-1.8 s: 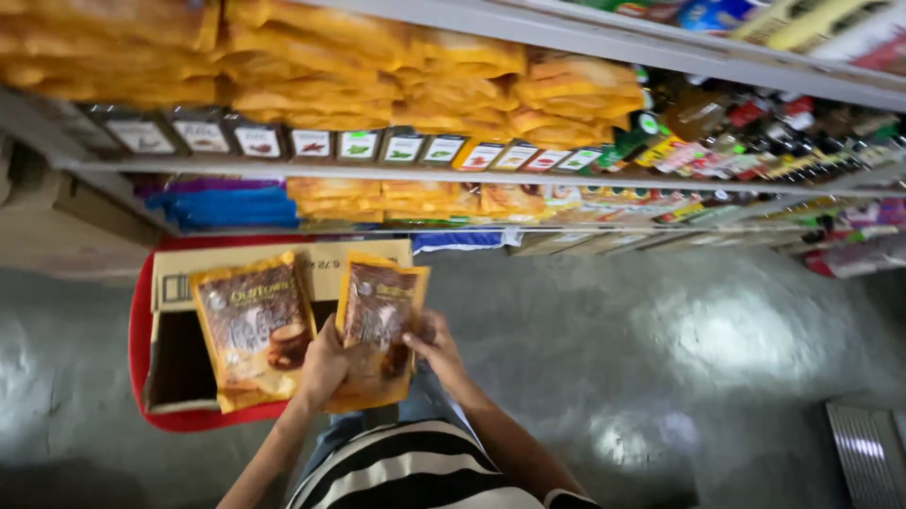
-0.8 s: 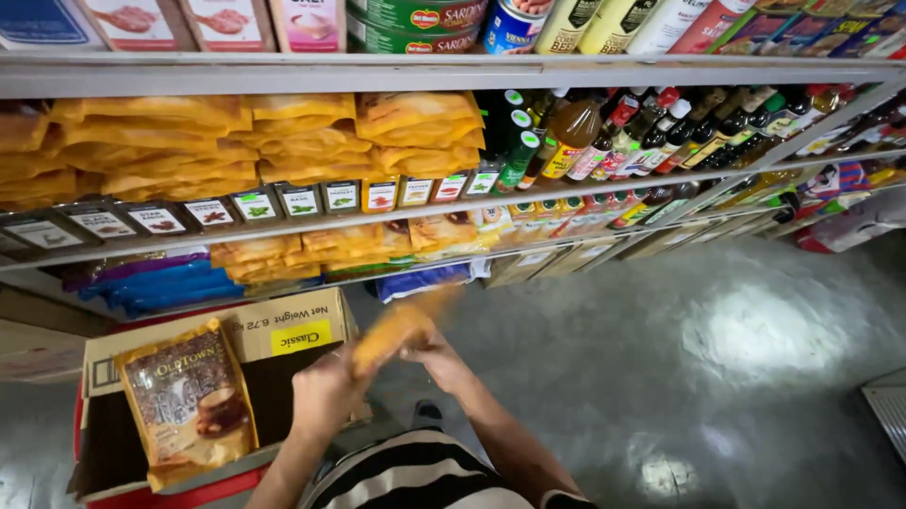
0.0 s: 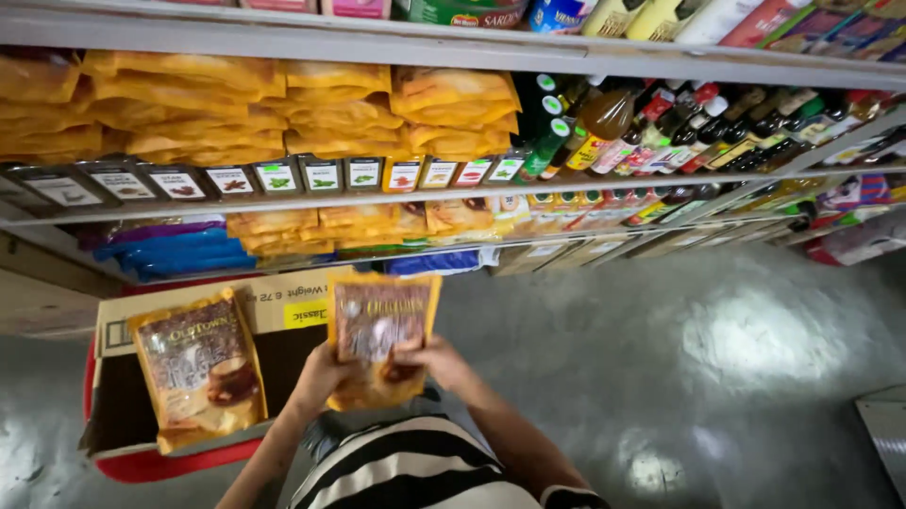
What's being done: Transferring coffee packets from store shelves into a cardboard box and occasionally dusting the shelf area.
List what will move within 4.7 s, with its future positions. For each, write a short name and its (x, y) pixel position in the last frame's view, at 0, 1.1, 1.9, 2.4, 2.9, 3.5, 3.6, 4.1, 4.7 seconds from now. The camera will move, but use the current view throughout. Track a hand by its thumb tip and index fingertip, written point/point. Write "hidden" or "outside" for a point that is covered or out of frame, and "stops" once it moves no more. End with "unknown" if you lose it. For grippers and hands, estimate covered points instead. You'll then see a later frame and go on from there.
orange OldTown coffee packet: (382, 339) (365, 309) (362, 336) (413, 328) (435, 325) (454, 313) (456, 303) (448, 254) (426, 236)
left hand: (364, 364)/(363, 344) (339, 331)/(336, 310) (326, 299)/(323, 294) (348, 305)/(389, 321) (417, 353)/(410, 333) (447, 338)/(445, 325) (452, 335)/(449, 316) (439, 277)/(435, 265) (398, 247)/(397, 246)
right hand: (403, 354)/(394, 342) (387, 324)/(386, 295) (393, 328)/(379, 322) (437, 320)/(424, 315) (457, 341)/(448, 322) (482, 348)/(473, 322) (481, 336)/(476, 313) (468, 281)/(470, 261) (459, 236)/(457, 227)

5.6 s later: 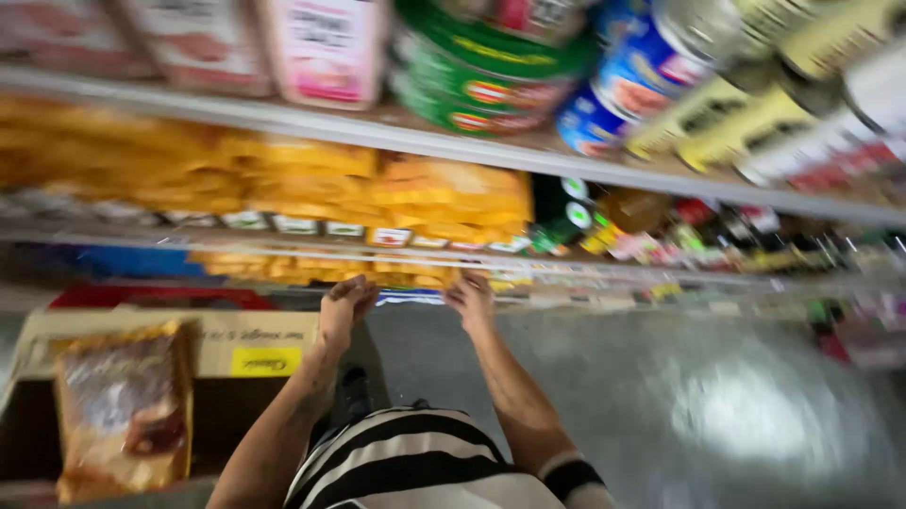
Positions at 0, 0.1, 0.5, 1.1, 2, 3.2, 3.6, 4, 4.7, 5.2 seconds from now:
orange OldTown coffee packet: (125, 410) (125, 410) (113, 390) (285, 354) (524, 501) (416, 406) (410, 410) (412, 405) (429, 480) (452, 495)
left hand: (358, 285)/(360, 277) (325, 291)/(325, 284) (166, 407)/(142, 401) (312, 389)/(295, 388) (475, 499)/(488, 467) (394, 439)/(397, 413) (383, 421)/(390, 404) (385, 404)/(396, 392) (418, 495)/(417, 470) (422, 499)/(421, 498)
right hand: (462, 278)/(464, 275) (467, 294)/(470, 292) (417, 339)/(414, 331) (332, 363)/(309, 357) (571, 472)/(563, 456) (460, 416)/(448, 401) (490, 448)/(482, 395) (457, 481)/(467, 448) (443, 446)/(442, 440) outside/(458, 493)

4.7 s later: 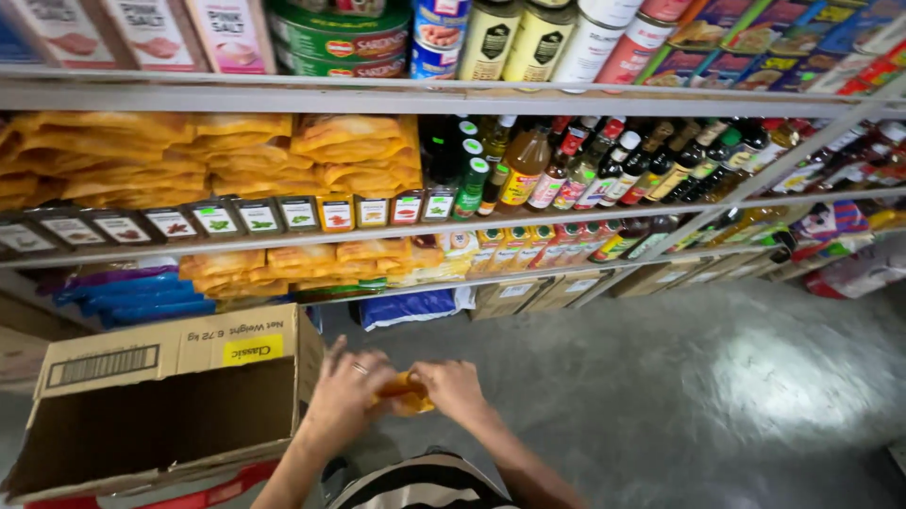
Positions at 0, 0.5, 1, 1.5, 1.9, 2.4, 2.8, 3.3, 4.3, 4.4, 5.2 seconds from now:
orange OldTown coffee packet: (403, 393) (413, 381) (394, 390) (383, 381) (352, 377) (355, 378) (388, 367) (385, 339) (340, 309) (335, 292) (319, 296)
left hand: (391, 396)/(385, 373) (391, 390)/(388, 386) (365, 390)/(358, 368) (366, 375)/(355, 370) (284, 344)/(335, 352) (345, 378)/(338, 353) (379, 382)/(377, 358) (373, 378)/(366, 358) (340, 358)/(337, 345) (328, 357)/(326, 349) (234, 344)/(248, 345)
right hand: (414, 372)/(414, 371) (411, 395)/(416, 376) (423, 388)/(436, 382) (421, 372)/(424, 362) (402, 377)/(390, 368) (403, 361)/(409, 320) (416, 358)/(417, 332) (428, 343)/(436, 302) (380, 350)/(373, 315) (368, 348)/(364, 312) (316, 299)/(329, 283)

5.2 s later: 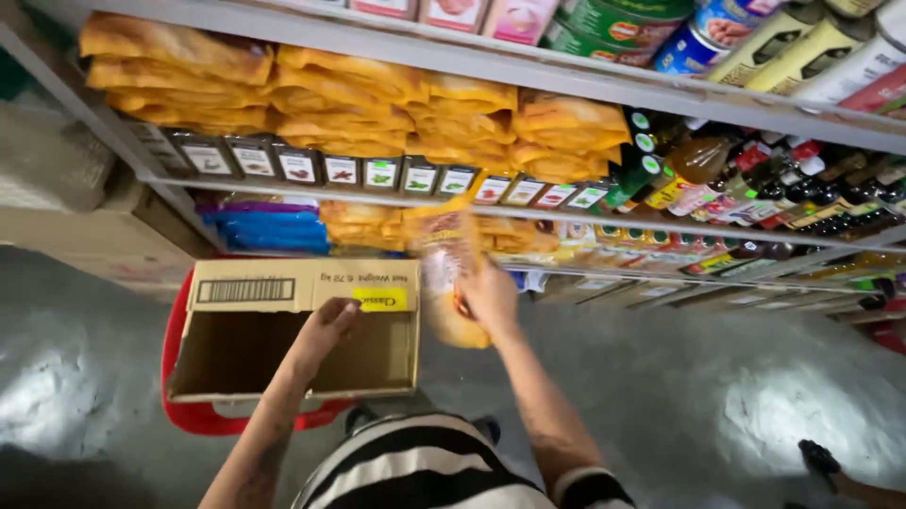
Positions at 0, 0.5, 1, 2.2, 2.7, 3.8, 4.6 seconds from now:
orange OldTown coffee packet: (450, 271) (406, 290) (418, 300) (405, 311) (399, 331) (412, 268) (414, 242)
left hand: (353, 300)/(360, 301) (380, 270)/(378, 256) (386, 264)/(382, 256) (397, 322)/(386, 309) (388, 334)/(389, 329) (374, 286)/(382, 291) (379, 261)/(373, 256)
right hand: (449, 274)/(460, 259) (433, 293)/(433, 275) (461, 262)/(466, 245) (430, 310)/(435, 297) (426, 341)/(415, 329) (434, 292)/(436, 271) (445, 258)/(444, 242)

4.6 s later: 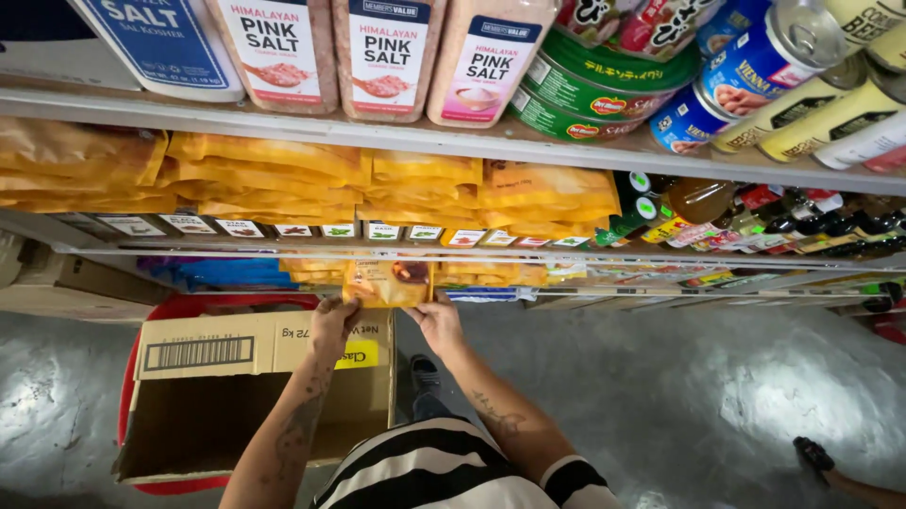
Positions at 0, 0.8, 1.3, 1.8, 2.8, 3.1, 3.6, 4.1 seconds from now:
orange OldTown coffee packet: (546, 187) (546, 187) (546, 187) (546, 187) (484, 307) (449, 339) (401, 346) (329, 376)
left hand: (352, 301)/(345, 296) (346, 270)/(336, 268) (342, 268)/(339, 267) (380, 242)/(393, 258) (457, 312)/(458, 283) (419, 350)/(421, 317) (300, 356)/(302, 337) (316, 375)/(332, 367)
right hand: (421, 300)/(419, 283) (413, 273)/(419, 272) (423, 268)/(418, 267) (452, 246)/(455, 246) (602, 376)/(598, 370) (463, 382)/(462, 358) (401, 360)/(414, 344) (380, 372)/(386, 335)

